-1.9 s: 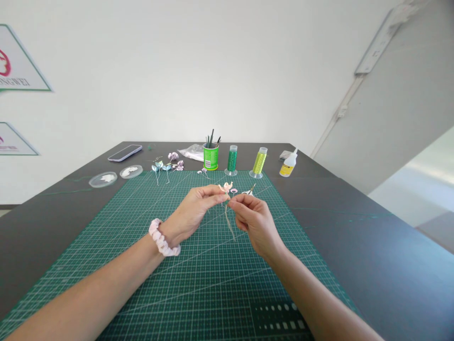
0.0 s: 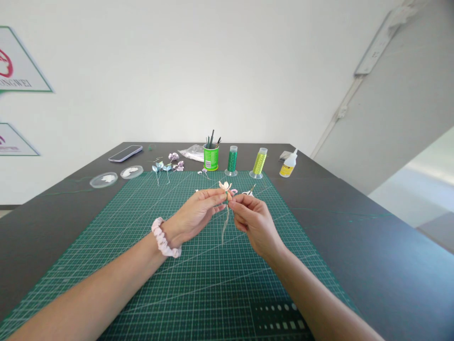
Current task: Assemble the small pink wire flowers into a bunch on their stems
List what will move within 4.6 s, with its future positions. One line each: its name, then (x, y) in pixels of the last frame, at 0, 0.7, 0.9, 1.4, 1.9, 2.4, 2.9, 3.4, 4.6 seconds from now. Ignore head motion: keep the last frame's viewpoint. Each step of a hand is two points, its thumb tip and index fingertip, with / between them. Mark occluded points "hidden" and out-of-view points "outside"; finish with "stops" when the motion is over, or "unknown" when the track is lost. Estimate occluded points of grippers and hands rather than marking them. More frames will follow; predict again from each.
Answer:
left hand: (231, 194)/(235, 199) (232, 193)/(237, 199) (231, 194)/(237, 198) (230, 196)/(235, 199) (230, 196)/(228, 198) (231, 196)/(226, 201) (232, 196)/(224, 204) stops

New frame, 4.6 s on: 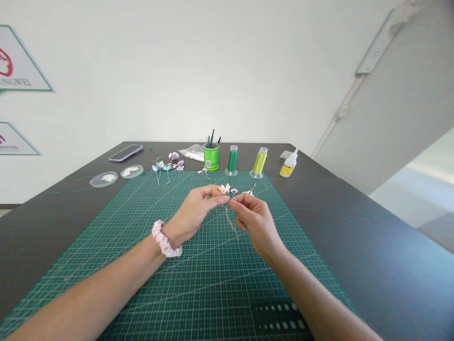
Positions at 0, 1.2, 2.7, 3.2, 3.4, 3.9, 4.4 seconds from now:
left hand: (232, 198)/(224, 204) (232, 195)/(230, 201) (232, 193)/(237, 201) (233, 194)/(239, 199) (231, 194)/(235, 203) (231, 193)/(234, 197) (232, 197)/(226, 204)

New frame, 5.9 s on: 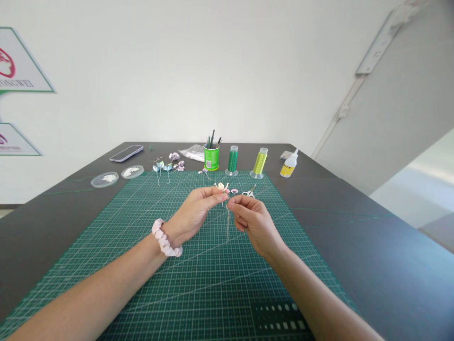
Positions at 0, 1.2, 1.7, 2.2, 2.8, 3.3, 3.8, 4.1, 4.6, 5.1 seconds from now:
left hand: (232, 195)/(228, 201) (232, 195)/(229, 204) (230, 194)/(229, 204) (229, 194)/(233, 201) (231, 194)/(234, 204) (232, 193)/(237, 197) (231, 194)/(235, 201) (231, 195)/(235, 201) (233, 197)/(228, 198) (231, 197)/(224, 202)

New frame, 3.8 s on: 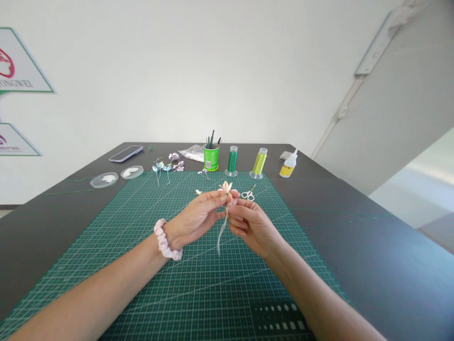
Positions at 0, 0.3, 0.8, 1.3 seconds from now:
left hand: (232, 195)/(236, 201) (232, 195)/(236, 201) (233, 197)/(229, 198) (232, 197)/(225, 202)

